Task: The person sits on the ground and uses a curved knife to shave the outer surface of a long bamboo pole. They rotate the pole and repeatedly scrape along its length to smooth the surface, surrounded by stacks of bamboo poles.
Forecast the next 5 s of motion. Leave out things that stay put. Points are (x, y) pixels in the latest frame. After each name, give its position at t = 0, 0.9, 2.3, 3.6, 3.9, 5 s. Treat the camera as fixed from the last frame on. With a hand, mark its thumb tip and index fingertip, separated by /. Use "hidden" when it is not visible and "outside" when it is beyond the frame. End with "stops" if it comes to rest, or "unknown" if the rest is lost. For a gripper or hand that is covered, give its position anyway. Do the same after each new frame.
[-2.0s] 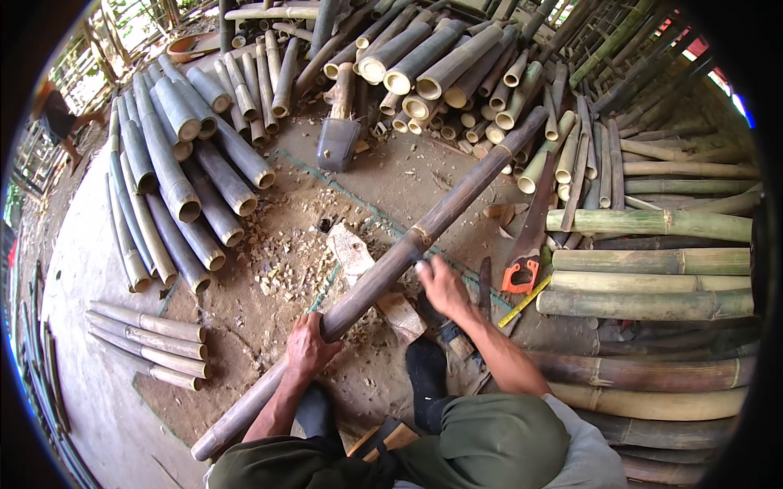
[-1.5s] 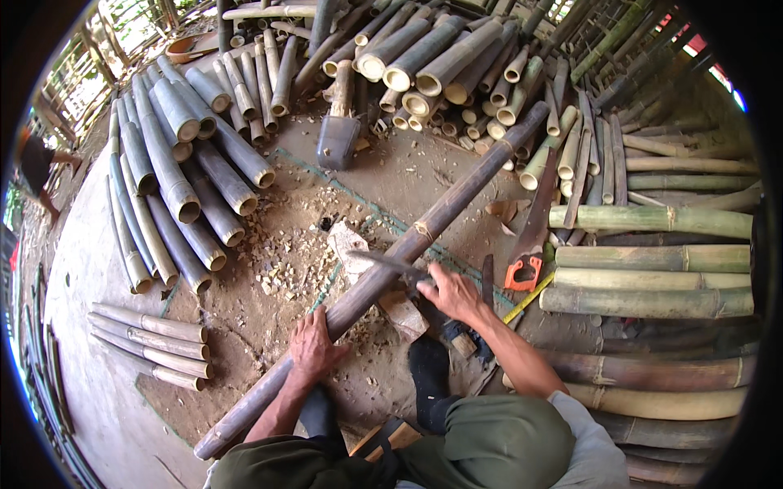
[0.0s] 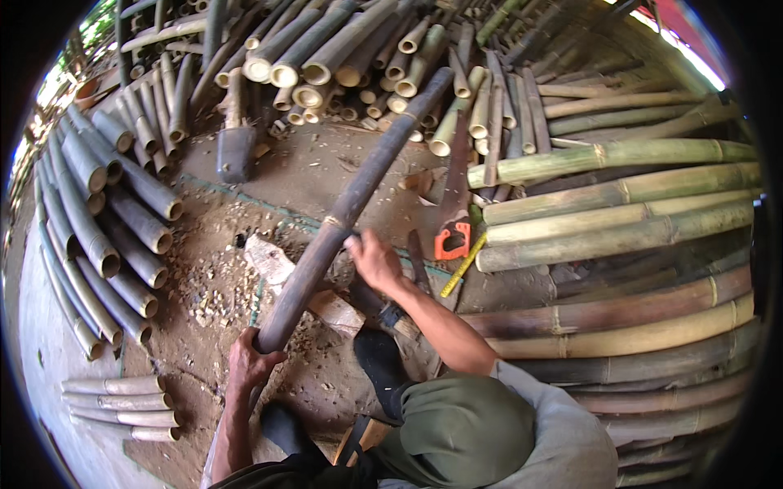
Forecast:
long dark bamboo pole: (330, 232) (345, 226) (328, 225) (337, 215) stops
slender curved knife: (351, 237) (377, 224) (396, 209) (314, 261) (312, 261) (349, 225)
left hand: (286, 355)/(265, 336) (285, 355)/(264, 332) (230, 448)/(202, 419) (287, 343)/(266, 329) stops
right hand: (356, 239)/(370, 240) (372, 236)/(384, 237) (363, 220)/(361, 228) (340, 278)/(358, 266) (342, 270)/(358, 260) (363, 233)/(372, 238)

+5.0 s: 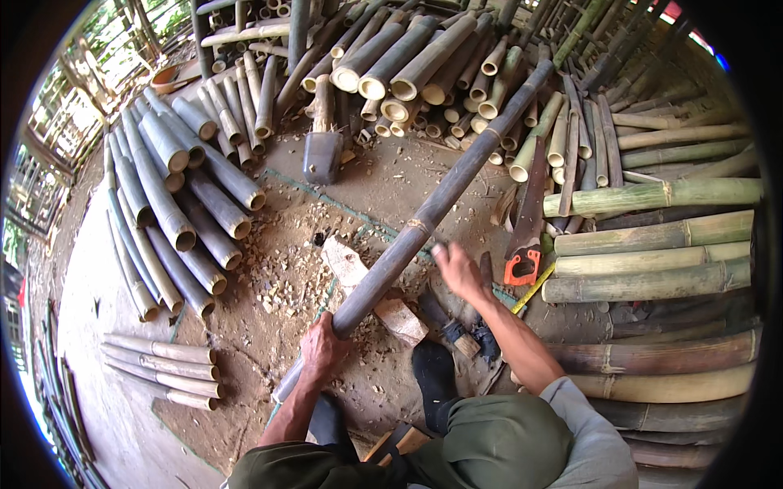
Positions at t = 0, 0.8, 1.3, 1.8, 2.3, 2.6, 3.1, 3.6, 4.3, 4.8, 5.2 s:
slender curved knife: (428, 238) (454, 215) (432, 229) (410, 251) (395, 258) (391, 260) (426, 244) (454, 216) (394, 259) (418, 223) (412, 258)
left hand: (350, 341)/(333, 327) (349, 344)/(332, 322) (349, 345)/(331, 321) (343, 348)/(329, 326) (343, 352)/(327, 328) (341, 350)/(322, 328) (349, 346)/(332, 327) (349, 348)/(328, 328) (339, 347)/(330, 331) (339, 340)/(339, 329) (334, 339)/(334, 332)
right hand: (441, 248)/(449, 254) (441, 239)/(449, 248) (432, 255)/(443, 260) (423, 264)/(437, 258) (422, 262)/(436, 263) (419, 265)/(433, 262) (437, 251)/(448, 250) (444, 240)/(453, 248) (424, 260)/(441, 261) (422, 260)/(437, 257) (419, 266)/(435, 263)

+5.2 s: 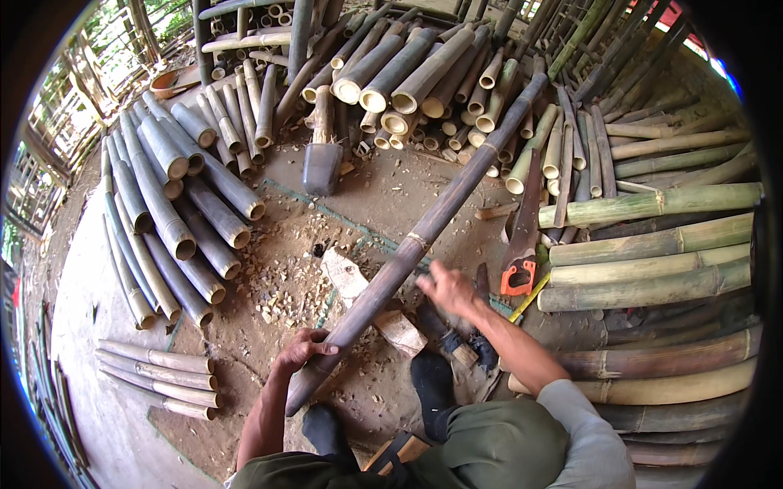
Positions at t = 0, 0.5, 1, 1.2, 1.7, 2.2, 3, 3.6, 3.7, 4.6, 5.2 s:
long dark bamboo pole: (417, 240) (417, 241) (423, 240) (423, 240) (475, 190) (468, 208) (475, 207) stops
slender curved knife: (414, 270) (413, 262) (478, 254) (483, 266) (460, 268) (392, 325) (433, 311) (414, 324) (441, 312) (459, 303) (415, 305)
left hand: (336, 349)/(335, 342) (334, 346)/(335, 342) (311, 398)/(288, 365) (310, 408)/(291, 388) (390, 352)/(365, 338) (390, 364)/(366, 350) (399, 374)/(379, 360) (401, 376)/(392, 370) (401, 375)/(395, 369) (381, 370)/(402, 377) (373, 360)/(398, 375)
right hand: (420, 278)/(436, 275) (426, 268)/(442, 270) (469, 268)/(468, 273) (476, 294)/(472, 301) (457, 293)/(449, 294) (421, 341)/(436, 333) (437, 321)/(448, 318) (443, 329)/(452, 328) (447, 326)/(457, 324) (447, 328)/(454, 327) (433, 344)/(443, 335)

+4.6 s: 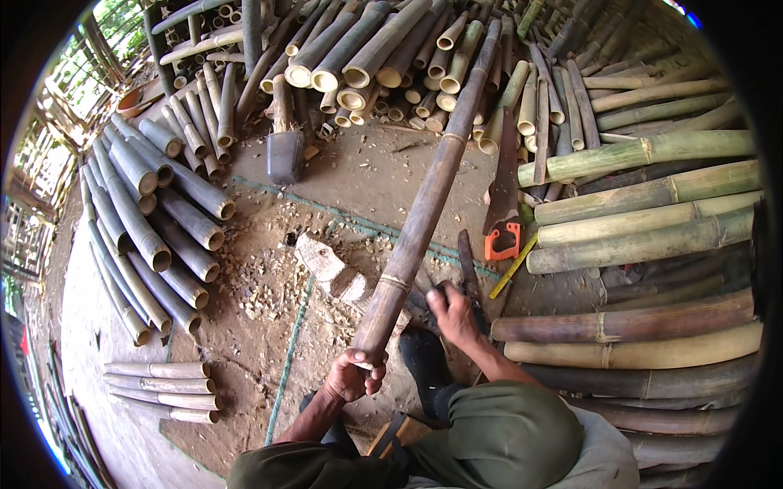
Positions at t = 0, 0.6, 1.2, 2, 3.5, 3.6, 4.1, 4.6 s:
slender curved knife: (431, 275) (385, 283) (466, 244) (363, 325) (426, 276) (404, 290) (417, 253) (473, 242)
left hand: (359, 354)/(384, 359) (350, 346)/(379, 357) (381, 361)/(369, 350) (373, 354)/(348, 341) (369, 359)/(372, 360) (366, 359)/(372, 362) (355, 356)/(375, 361) (328, 342)/(360, 368)
right hand: (421, 302)/(430, 300) (408, 322)/(419, 310) (469, 262)/(460, 277) (401, 331)/(417, 325) (420, 301)/(433, 299) (415, 307)/(427, 303) (422, 297)/(434, 297) (464, 270)/(481, 260)

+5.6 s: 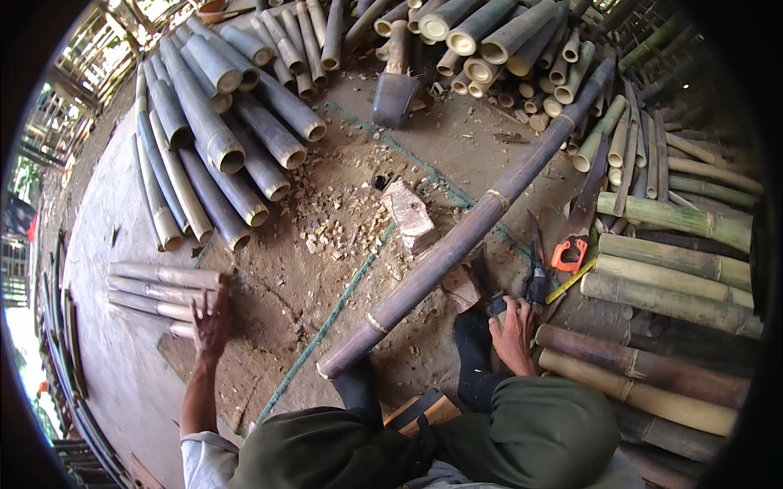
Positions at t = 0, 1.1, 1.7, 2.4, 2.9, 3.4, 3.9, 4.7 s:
long dark bamboo pole: (492, 205) (453, 227) (441, 231) (444, 234) (431, 225) (427, 244) (440, 265) (450, 241)
broad hooked machete: (492, 297) (492, 297) (492, 297) (492, 297) (499, 284) (516, 294) (519, 351) (522, 350)
notched wooden block: (428, 244) (428, 244) (428, 244) (428, 244) (428, 244) (428, 244) (428, 244) (452, 254)
left hand: (231, 320)/(228, 290) (309, 377)/(295, 360) (211, 352)/(205, 338) (499, 207)/(480, 191) (503, 205)/(488, 198) (410, 275)/(413, 259) (376, 319)/(384, 291) (410, 236)/(433, 220)
right hand: (495, 321)/(510, 297) (441, 288)/(459, 275) (435, 286)/(454, 271) (433, 314)/(456, 290) (489, 304)/(509, 293) (501, 317)/(519, 306) (501, 382)/(523, 372) (303, 349)/(340, 346)

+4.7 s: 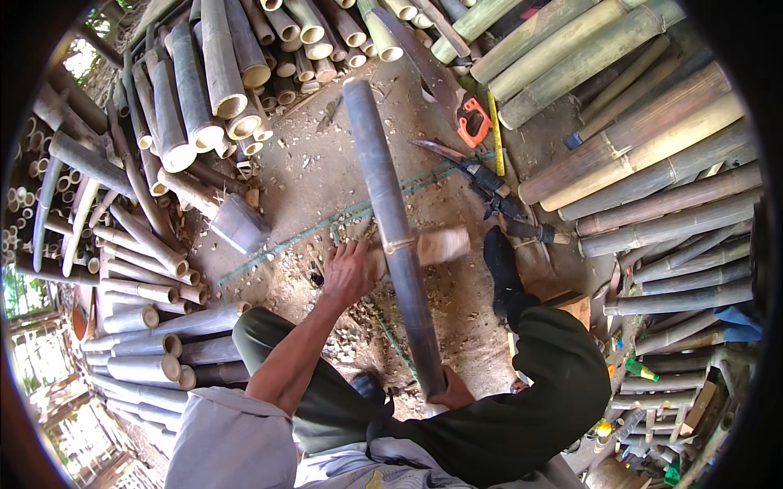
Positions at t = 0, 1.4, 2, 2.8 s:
long dark bamboo pole: (401, 263) (415, 295) (415, 266) (415, 266)
notched wooden block: (410, 252) (416, 228) stops
left hand: (373, 273)/(369, 245) (385, 259)/(381, 222) (376, 255)/(381, 226) (371, 272)/(363, 224)
right hand: (422, 400)/(434, 366) (461, 442)/(475, 426) (456, 410)/(466, 397) (516, 228)/(523, 218)

